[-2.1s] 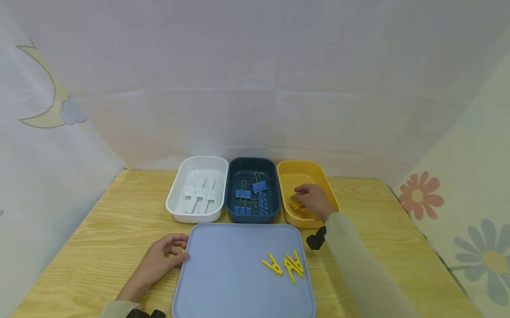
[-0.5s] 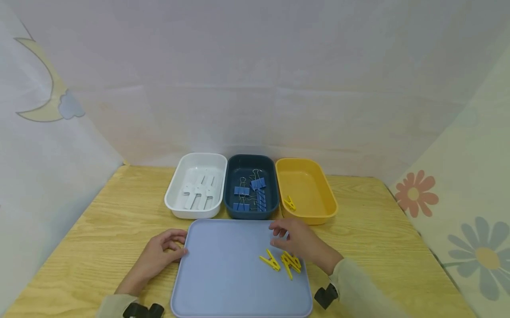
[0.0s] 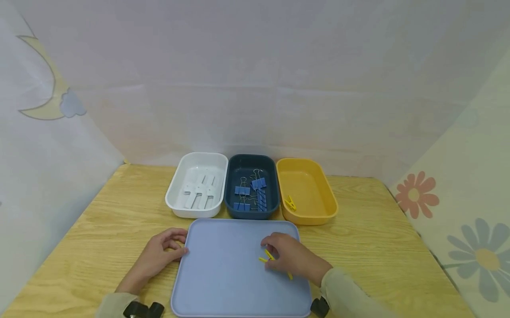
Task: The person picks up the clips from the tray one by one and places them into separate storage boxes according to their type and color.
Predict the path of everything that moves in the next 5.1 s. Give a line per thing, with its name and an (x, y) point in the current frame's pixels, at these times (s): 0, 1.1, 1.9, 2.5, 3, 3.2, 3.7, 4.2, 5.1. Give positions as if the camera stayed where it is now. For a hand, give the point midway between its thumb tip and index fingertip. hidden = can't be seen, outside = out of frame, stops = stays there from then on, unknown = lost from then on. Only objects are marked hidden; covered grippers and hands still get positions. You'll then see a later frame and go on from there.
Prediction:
yellow plastic clothespin: (269, 257) (269, 249) (277, 233) (285, 217) (295, 202) (300, 197) (304, 193) (303, 198) (302, 204)
right hand: (268, 259) (268, 251) (278, 234) (289, 217) (300, 203) (305, 197) stops

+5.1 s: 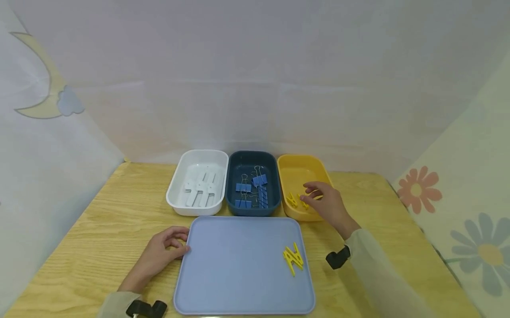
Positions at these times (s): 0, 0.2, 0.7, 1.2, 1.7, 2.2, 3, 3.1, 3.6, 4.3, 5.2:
yellow plastic clothespin: (298, 256) (298, 256) (298, 256) (298, 256) (296, 252) (292, 248) (289, 247) (288, 246) (290, 244) (297, 227) (314, 193)
right hand: (308, 192) (305, 197) (300, 215) (297, 236) (294, 247) (289, 248) (287, 251) (286, 250) (287, 249) (296, 228) (314, 192)

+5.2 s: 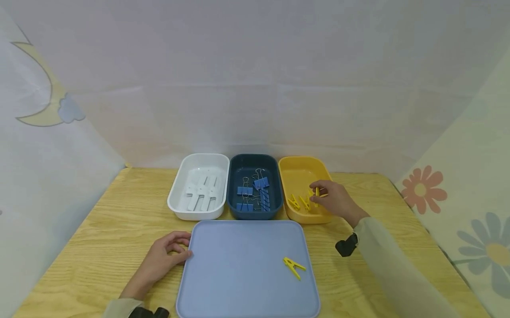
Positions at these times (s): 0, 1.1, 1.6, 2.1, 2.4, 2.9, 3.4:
yellow plastic clothespin: (316, 194) (320, 204) (320, 204) (320, 204) (320, 204) hidden hidden
yellow plastic clothespin: (292, 266) (292, 266) (292, 266) (290, 265) (293, 242) (301, 198) (302, 183)
right hand: (317, 194) (311, 200) (295, 251) (292, 272) (295, 247) (305, 197) (306, 183)

